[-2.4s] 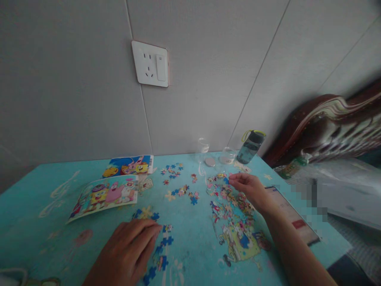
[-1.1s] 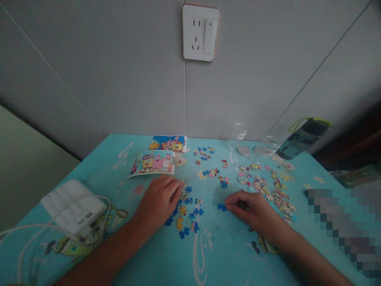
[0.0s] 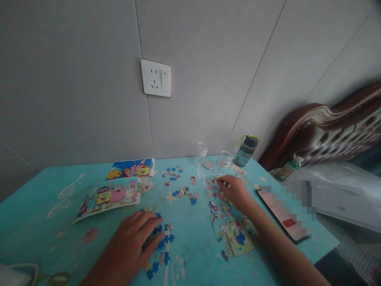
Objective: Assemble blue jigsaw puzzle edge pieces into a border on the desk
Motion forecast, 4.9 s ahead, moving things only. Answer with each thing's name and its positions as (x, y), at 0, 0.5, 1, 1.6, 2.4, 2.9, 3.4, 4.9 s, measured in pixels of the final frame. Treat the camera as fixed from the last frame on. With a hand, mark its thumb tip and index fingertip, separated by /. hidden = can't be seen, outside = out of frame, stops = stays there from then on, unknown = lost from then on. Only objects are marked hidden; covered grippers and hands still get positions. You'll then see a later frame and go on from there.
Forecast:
left hand: (161, 236)/(163, 223) (156, 239)/(160, 226) (144, 235)/(159, 224) (144, 238)/(159, 226) (149, 239)/(161, 228) (149, 241)/(161, 228) stops
right hand: (218, 186)/(215, 186) (227, 189)/(225, 191) (229, 184)/(229, 186) (223, 196)/(224, 195) (236, 204)/(236, 201) (231, 191)/(230, 192) (240, 180)/(239, 184) (227, 200)/(225, 200)

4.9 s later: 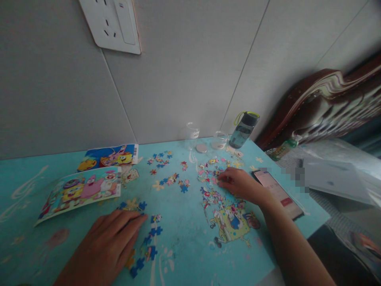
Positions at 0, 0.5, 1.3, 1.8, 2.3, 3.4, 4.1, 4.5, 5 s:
right hand: (221, 184)/(219, 183) (220, 181)/(219, 184) (228, 174)/(218, 173) (233, 170)/(223, 165) (227, 170)/(218, 166) (227, 168)/(226, 165) (220, 167)/(218, 165) (218, 168)/(219, 169) (220, 166)/(221, 171)

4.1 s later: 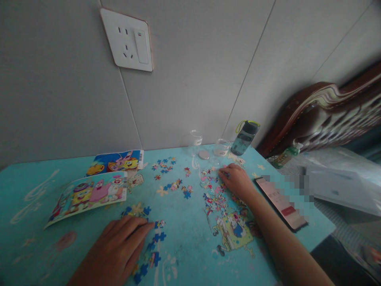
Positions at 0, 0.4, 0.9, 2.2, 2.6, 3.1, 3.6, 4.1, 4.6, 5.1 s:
left hand: (145, 241)/(155, 227) (145, 241)/(155, 227) (144, 242)/(153, 227) (145, 241)/(154, 226) (146, 241)/(155, 227) (146, 240)/(155, 227) (145, 241)/(155, 227) (146, 240)/(156, 228) (135, 229)/(147, 218) (137, 230)/(150, 220)
right hand: (222, 174)/(220, 172) (221, 175)/(221, 176) (222, 173)/(223, 177) (220, 174)/(219, 177) (215, 172)/(213, 172) (217, 172)/(217, 177) (226, 171)/(223, 171) (215, 175)/(212, 175) (209, 174)/(209, 174) (212, 171)/(212, 171)

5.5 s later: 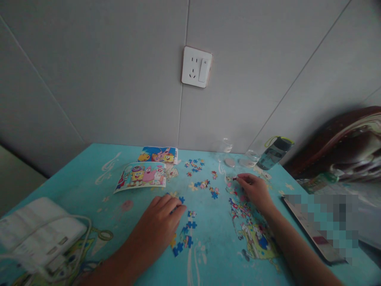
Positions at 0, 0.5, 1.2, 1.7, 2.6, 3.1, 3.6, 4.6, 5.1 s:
dark multicolored puzzle piece: (235, 180) (199, 170) hidden hidden hidden hidden hidden hidden hidden
blue puzzle piece: (263, 243) (263, 243) (263, 243) (263, 243) (263, 243) (263, 243) (263, 243) (265, 243) (260, 235)
left hand: (178, 215)/(187, 212) (177, 214)/(186, 214) (175, 214)/(187, 212) (176, 220)/(185, 212) (175, 223)/(183, 214) (177, 226)/(182, 214) (177, 224)/(182, 213) (177, 221)/(181, 211) (178, 220)/(184, 212)
right hand: (238, 178)/(237, 178) (202, 169)/(200, 169) (247, 181)/(243, 172) (252, 187)/(248, 185) (259, 200)/(258, 203) (262, 220)/(259, 215) (260, 213)/(257, 213) (273, 244)/(265, 237) (268, 239)/(269, 240)

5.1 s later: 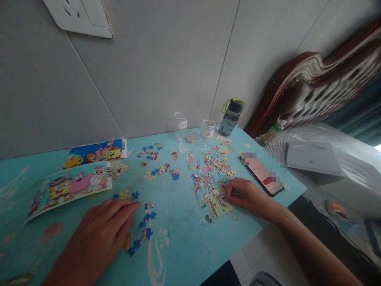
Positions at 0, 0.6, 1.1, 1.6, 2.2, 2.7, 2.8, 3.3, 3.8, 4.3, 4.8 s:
blue puzzle piece: (222, 196) (218, 191) (205, 200) (137, 205) (139, 202) (131, 201) (130, 199) (135, 195) stops
blue and yellow puzzle piece: hidden (219, 192) (205, 199) (137, 207) (155, 195) (154, 197) (154, 202) hidden hidden hidden hidden
left hand: (133, 218)/(141, 206) (100, 204)/(107, 192) (127, 211)/(135, 195) (126, 216)/(135, 204) (128, 205)/(136, 199) (120, 204)/(131, 195) (117, 202)/(127, 193) (114, 203)/(122, 196) (112, 204)/(115, 196) (113, 206)/(116, 200) (114, 207)/(118, 199)
right hand: (227, 198)/(228, 198) (221, 196)/(216, 189) (203, 203)/(203, 202) (140, 206)/(139, 212) (154, 195)/(154, 189) (157, 198)/(154, 196) (158, 201)/(152, 200) (143, 256)/(135, 259) (140, 249)/(148, 244) (147, 240)/(155, 241) (149, 234)/(156, 235)

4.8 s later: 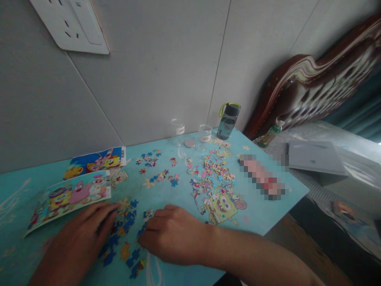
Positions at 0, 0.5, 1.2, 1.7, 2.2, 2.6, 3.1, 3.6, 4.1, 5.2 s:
right hand: (147, 244)/(154, 245) (227, 178)/(224, 176) (235, 174)/(230, 170) (234, 189)/(227, 183) (227, 207)/(220, 196) (230, 203)/(221, 192) (236, 178)/(233, 175) (233, 175)/(234, 176) (206, 167)/(201, 168) (210, 168)/(212, 169)

